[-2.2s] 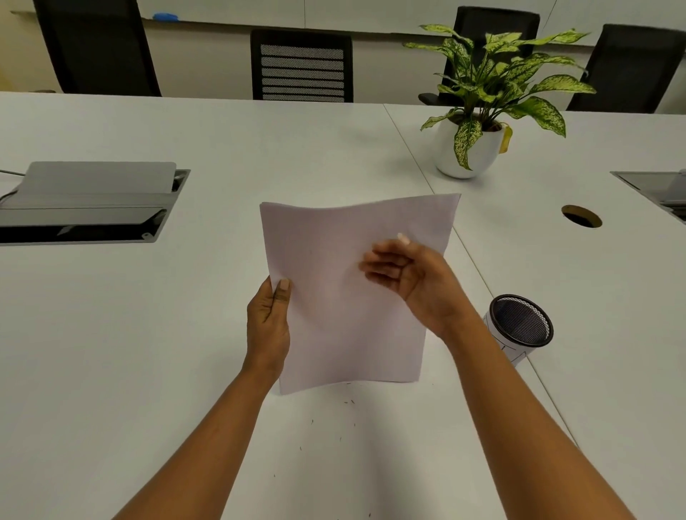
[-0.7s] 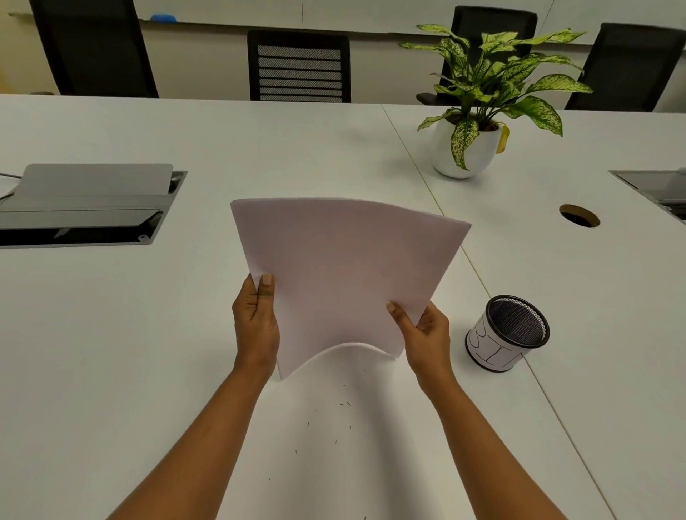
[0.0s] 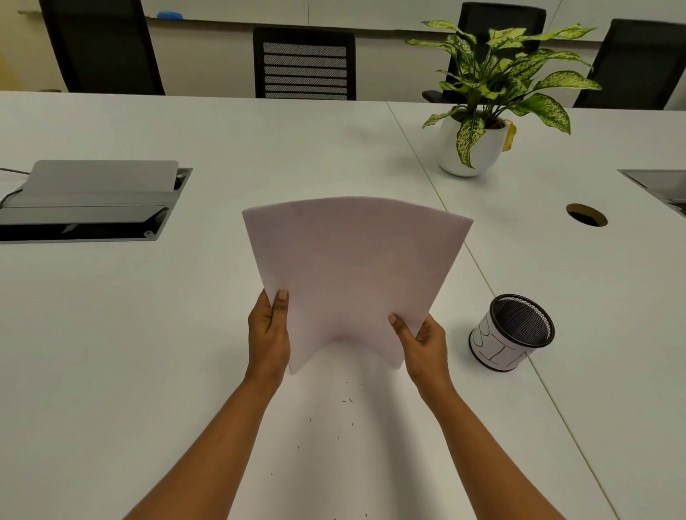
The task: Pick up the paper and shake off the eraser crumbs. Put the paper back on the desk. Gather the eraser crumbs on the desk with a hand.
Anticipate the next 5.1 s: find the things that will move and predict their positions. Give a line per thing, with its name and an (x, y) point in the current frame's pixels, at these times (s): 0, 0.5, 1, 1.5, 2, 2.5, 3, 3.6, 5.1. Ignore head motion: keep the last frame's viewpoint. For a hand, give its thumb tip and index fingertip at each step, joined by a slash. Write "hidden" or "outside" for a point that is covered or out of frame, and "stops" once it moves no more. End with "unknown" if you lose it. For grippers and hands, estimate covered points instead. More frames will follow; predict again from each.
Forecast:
white paper sheets: (352, 277) (346, 270) (275, 288) (284, 276) (306, 279) stops
left hand: (281, 288)/(285, 268) (277, 280)/(278, 264) (200, 269)/(204, 269) (235, 277)/(219, 262) (259, 305)/(256, 275) (279, 335)/(280, 316) (288, 359)/(285, 332) (290, 364)/(283, 336) (273, 379)/(277, 363)
right hand: (394, 311)/(395, 299) (398, 306)/(396, 286) (344, 297)/(334, 291) (343, 302)/(338, 284) (362, 289)/(361, 278) (331, 362)/(334, 335) (365, 361)/(382, 329) (359, 388)/(374, 349) (352, 394)/(337, 381)

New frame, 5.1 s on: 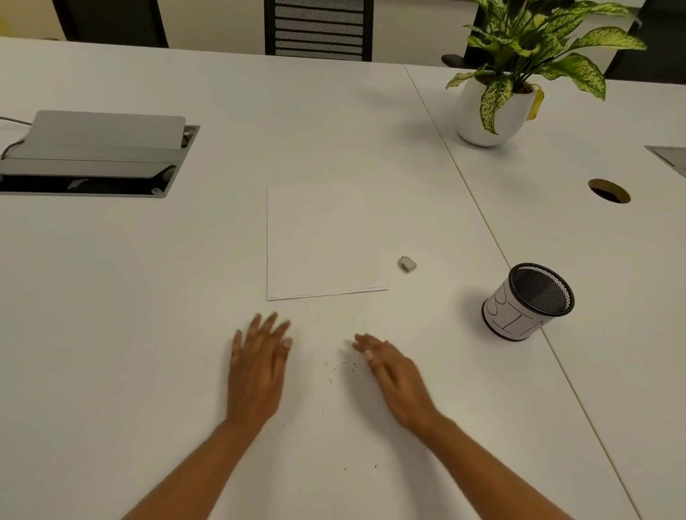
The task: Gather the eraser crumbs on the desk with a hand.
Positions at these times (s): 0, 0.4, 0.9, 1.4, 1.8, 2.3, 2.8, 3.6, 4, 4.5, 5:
dark eraser crumbs: (341, 375) (348, 370) (360, 370) (366, 368) (370, 367) (376, 365) (376, 365) (376, 366) (384, 383) hidden hidden
left hand: (286, 334)/(289, 321) (258, 351)/(254, 323) (258, 353)/(256, 325) (262, 353)/(255, 327) (279, 353)/(266, 332) (278, 354)/(262, 335) (305, 335)/(276, 311) (374, 342)/(350, 298) (396, 359)/(387, 314) (430, 412)/(428, 369) (430, 416)/(405, 367)
right hand: (365, 352)/(349, 341) (263, 448)/(277, 397) (267, 453)/(278, 400) (322, 397)/(349, 358) (330, 375)/(352, 346) (287, 338)/(306, 297) (423, 338)/(438, 313) (425, 342)/(438, 316) (428, 341)/(438, 317) (435, 341)/(437, 318) (433, 339)/(436, 319)

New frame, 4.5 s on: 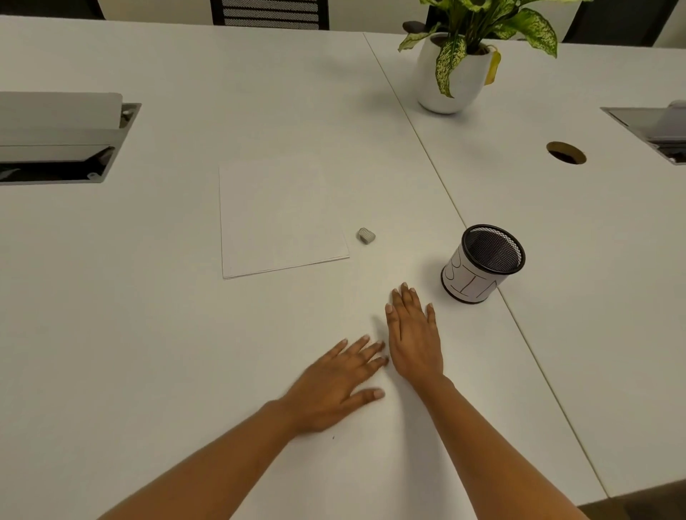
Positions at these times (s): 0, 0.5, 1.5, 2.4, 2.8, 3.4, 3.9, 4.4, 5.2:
dark eraser crumbs: hidden hidden hidden (388, 415) (391, 423) (391, 423) (407, 438) hidden hidden
left hand: (383, 379)/(386, 337) (386, 383)/(364, 338) (379, 378)/(351, 344) (378, 423)/(349, 357) (325, 394)/(317, 358) (285, 392)/(290, 360) stops
right hand: (392, 309)/(396, 287) (392, 308)/(395, 289) (397, 307)/(394, 290) (383, 384)/(367, 355) (423, 345)/(386, 365) (355, 370)/(336, 367) (347, 483)/(326, 429) (352, 476)/(365, 416) (351, 418)/(363, 380)

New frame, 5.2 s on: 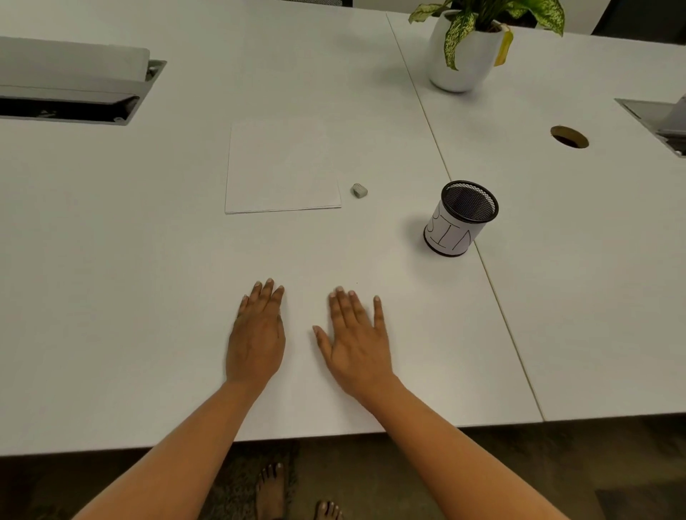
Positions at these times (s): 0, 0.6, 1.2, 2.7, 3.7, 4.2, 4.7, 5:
dark eraser crumbs: hidden (368, 345) (368, 345) (368, 345) (368, 345) (368, 345) (367, 367) (374, 379)
left hand: (270, 311)/(275, 286) (358, 304)/(352, 264) (326, 292)/(317, 271) (314, 312)/(300, 286) (313, 313)/(301, 294) stops
right hand: (320, 326)/(339, 307) (417, 294)/(391, 290) (366, 310)/(359, 291) (388, 327)/(386, 300) (392, 305)/(384, 288) (359, 314)/(343, 304) (390, 325)/(359, 347) (362, 316)/(339, 342)

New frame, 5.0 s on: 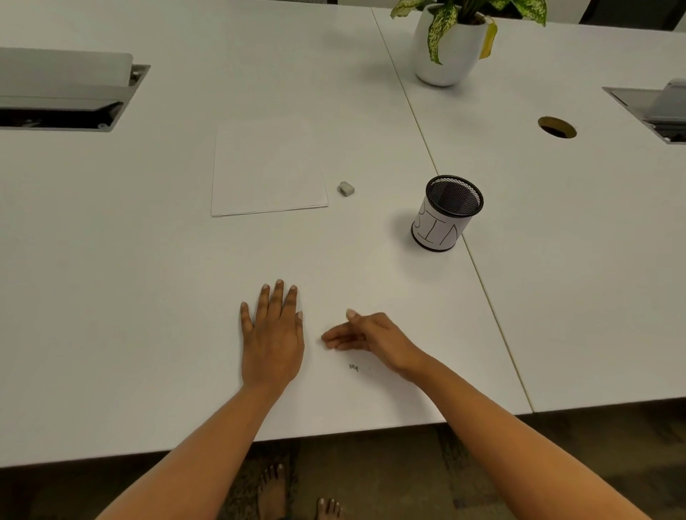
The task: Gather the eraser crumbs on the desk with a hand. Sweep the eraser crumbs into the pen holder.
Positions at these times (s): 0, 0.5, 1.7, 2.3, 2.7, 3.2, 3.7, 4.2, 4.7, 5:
black mesh pen holder with BIN label: (446, 213) (446, 213) (446, 213) (450, 209) (431, 226) (369, 289) (353, 337) outside (353, 444) (358, 444)
dark eraser crumbs: (354, 367) (354, 367) (354, 367) (354, 367) (354, 367) (354, 367) (354, 367) (354, 367) (361, 382) (362, 393)
left hand: (296, 313)/(288, 294) (297, 313)/(289, 294) (339, 308)/(324, 277) (434, 213)/(417, 195) (438, 253)/(422, 204) (387, 326)/(356, 267) (376, 379)/(342, 306) outside/(377, 473) (369, 477)/(347, 417) (373, 469)/(353, 412)
right hand: (349, 315)/(327, 341) (342, 308)/(318, 331) (377, 310)/(375, 301) (417, 226)/(468, 207) (410, 249)/(447, 212) (413, 323)/(403, 303) (414, 324)/(395, 307) (415, 322)/(396, 307) (366, 384)/(351, 353) (384, 422)/(349, 413)

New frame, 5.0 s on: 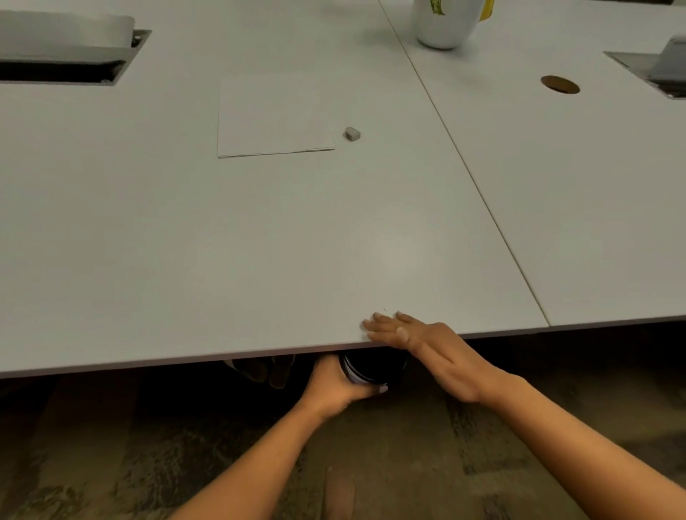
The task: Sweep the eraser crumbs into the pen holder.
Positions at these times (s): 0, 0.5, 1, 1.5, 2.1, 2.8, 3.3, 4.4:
black mesh pen holder with BIN label: (372, 366) (375, 363) (373, 364) (378, 368) (374, 367) (379, 366) (381, 371) (400, 370)
dark eraser crumbs: (376, 308) (379, 327) (384, 332) hidden hidden hidden hidden hidden
left hand: (388, 390)/(366, 340) (387, 386)/(366, 337) (388, 388)/(367, 337) (391, 396)/(367, 340) (388, 397)/(365, 340) (390, 400)/(372, 345) (393, 401)/(375, 349) (411, 403)/(390, 342)
right hand: (402, 315)/(364, 321) (374, 268)/(355, 310) (381, 271)/(356, 303) (380, 273)/(356, 302) (355, 291)/(346, 327) (377, 294)/(362, 325) (359, 308)/(340, 336) (393, 299)/(373, 321)

